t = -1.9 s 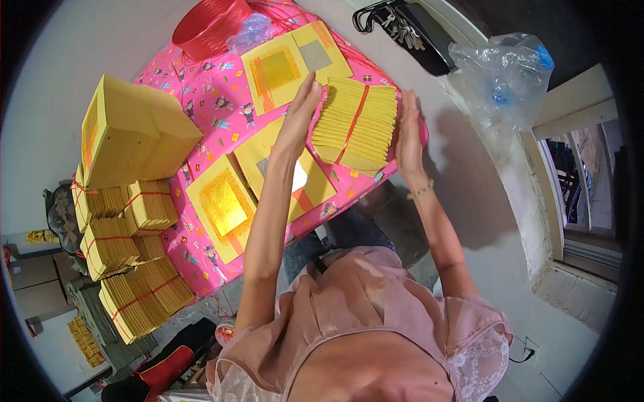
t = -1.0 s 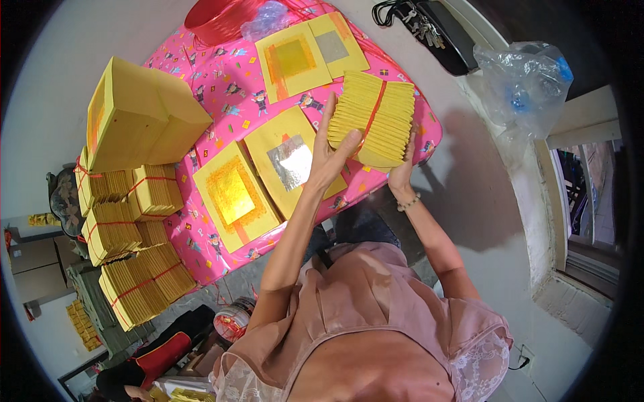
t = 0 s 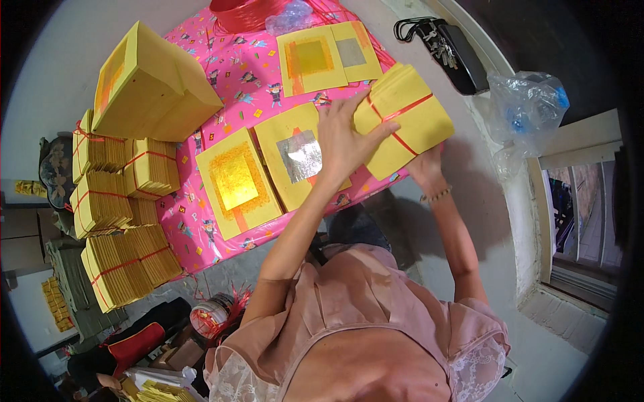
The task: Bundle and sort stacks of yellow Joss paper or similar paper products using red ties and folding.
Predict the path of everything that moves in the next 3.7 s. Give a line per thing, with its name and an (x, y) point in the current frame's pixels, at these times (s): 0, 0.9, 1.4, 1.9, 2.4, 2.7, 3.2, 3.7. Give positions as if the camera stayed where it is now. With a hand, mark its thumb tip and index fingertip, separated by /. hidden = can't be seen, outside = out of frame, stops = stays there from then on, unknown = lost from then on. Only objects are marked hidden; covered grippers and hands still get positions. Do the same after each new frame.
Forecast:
yellow joss paper bundle tied with red ribbon: (402, 121) (387, 136) (387, 140) (388, 144) (389, 140) (384, 137) (393, 135) (399, 131)
left hand: (392, 129)/(363, 94) (360, 133)/(343, 120) (359, 135)/(345, 127) (360, 131)/(351, 126) (359, 125)/(349, 121) (328, 133)/(329, 121) (356, 145)/(331, 128) (360, 138)/(331, 122)
right hand: (434, 120)/(412, 108) (402, 95)/(393, 81) (397, 103)/(394, 91) (391, 100)/(395, 93) (390, 97)/(393, 95) (398, 98)/(388, 95) (409, 97)/(395, 110) (415, 99)/(399, 109)

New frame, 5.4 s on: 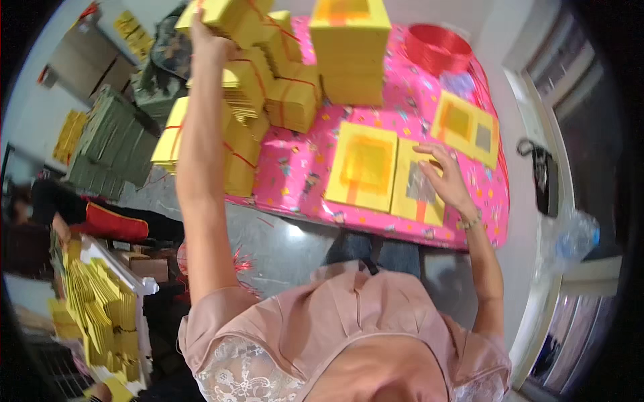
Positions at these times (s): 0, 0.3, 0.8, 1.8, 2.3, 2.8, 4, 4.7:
yellow joss paper sheets with silver foil: (419, 182) (419, 182) (419, 182) (414, 179) (415, 176) (420, 175) (416, 161) (415, 163)
left hand: (199, 7)/(220, 14) (215, 5)/(223, 21) (403, 178)/(408, 163) (401, 212)/(398, 208) (400, 204)/(410, 193) (407, 182)/(409, 173) (417, 202)/(428, 171) (418, 204)/(425, 172)
right hand: (420, 164)/(416, 151) (428, 213)/(429, 200) (424, 224)/(426, 209) (427, 212)/(428, 210) (432, 212)/(434, 201) (435, 185)/(436, 179) (434, 168)/(435, 166) (433, 167)/(435, 168)

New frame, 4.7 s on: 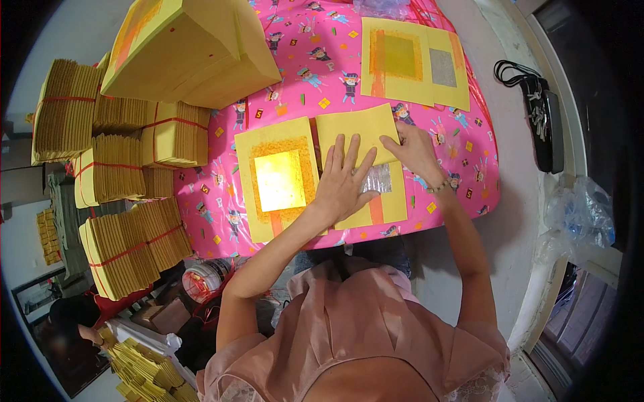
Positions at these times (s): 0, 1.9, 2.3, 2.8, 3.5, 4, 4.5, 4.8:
yellow joss paper sheets with silver foil: (358, 136) (368, 148) (391, 151) (459, 178) (470, 198) stops
left hand: (375, 193)/(373, 150) (355, 168)/(348, 148) (355, 134)/(361, 116) (376, 216)/(386, 183) (367, 199)/(364, 184) (362, 191)/(356, 189) stops
right hand: (384, 137)/(388, 133) (373, 156)/(371, 144) (400, 126)/(406, 111) (474, 168)/(480, 153) (400, 146)/(402, 129) (405, 175)/(400, 162) (401, 184)/(401, 171) (406, 190)/(413, 176)

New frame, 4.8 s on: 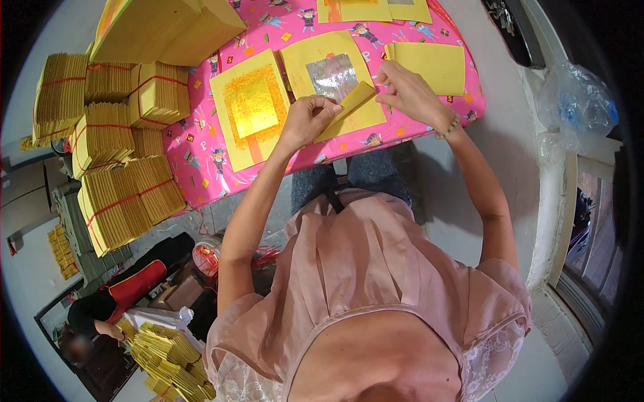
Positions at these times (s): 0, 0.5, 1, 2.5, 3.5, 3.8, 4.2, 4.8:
yellow joss paper sheets with silver foil: (332, 82) (329, 83) (329, 83) (320, 82) (297, 62) (300, 77) (295, 98) (329, 173)
left hand: (339, 107)/(335, 111) (338, 106)/(334, 110) (338, 105)/(334, 111) (340, 107)/(333, 111) (269, 64)/(287, 73) (278, 78)/(291, 93) (288, 105)/(295, 104) (304, 127)/(311, 117)
right hand: (381, 100)/(384, 85) (383, 123)/(384, 110) (377, 103)/(379, 94) (365, 90)/(362, 75) (365, 60)/(355, 59) (364, 73)/(355, 76) (373, 85)/(362, 85) (382, 159)/(403, 147)

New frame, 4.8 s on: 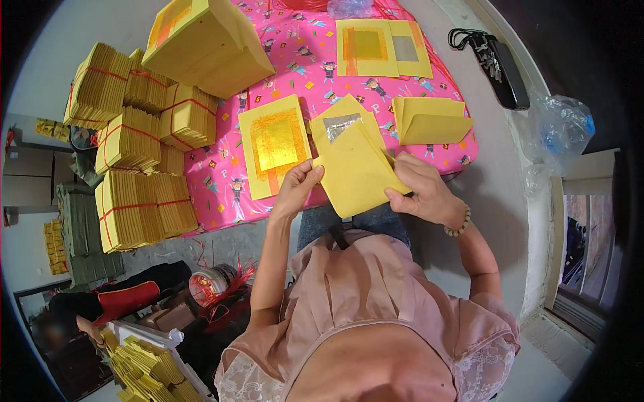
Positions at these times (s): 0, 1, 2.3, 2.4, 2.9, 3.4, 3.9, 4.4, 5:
yellow joss paper sheets with silver foil: (359, 171) (361, 178) (353, 175) (354, 175) (358, 182) (361, 197) (350, 152) (352, 149) (368, 164)
left hand: (320, 166)/(326, 159) (353, 189)/(346, 172) (341, 187)/(346, 176) (341, 188)/(347, 177) (348, 193)/(351, 177) (366, 187)/(368, 176) (343, 138)/(345, 135) (346, 156)/(335, 145) (361, 169)/(345, 145)
right hand: (386, 192)/(404, 182) (377, 177)/(373, 167) (380, 190)/(371, 182) (380, 191)/(373, 183) (374, 183)/(377, 179) (370, 165)/(369, 154) (358, 154)/(352, 146) (362, 149)/(354, 145) (386, 166)/(374, 155)

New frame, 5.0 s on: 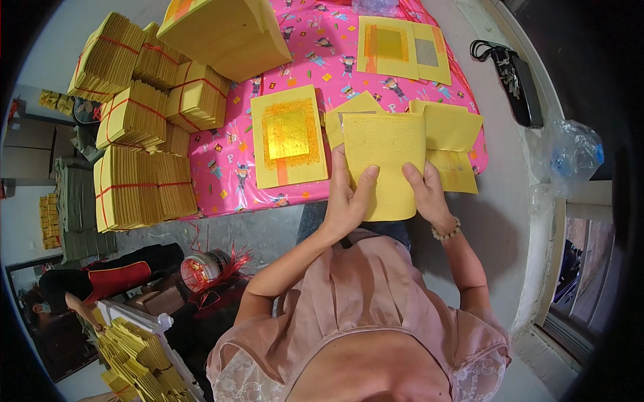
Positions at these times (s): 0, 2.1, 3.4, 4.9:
yellow joss paper sheets with silver foil: (449, 144) (449, 144) (444, 149) (436, 131)
yellow joss paper sheets with silver foil: (383, 164) (370, 149) (351, 142) (434, 126)
left hand: (376, 168)/(362, 142) (364, 143)/(354, 122) (341, 144)/(329, 124) (433, 124)/(426, 113)
right hand: (401, 168)/(389, 155) (390, 156)/(381, 161) (442, 196)/(443, 192) (456, 132)/(455, 127)

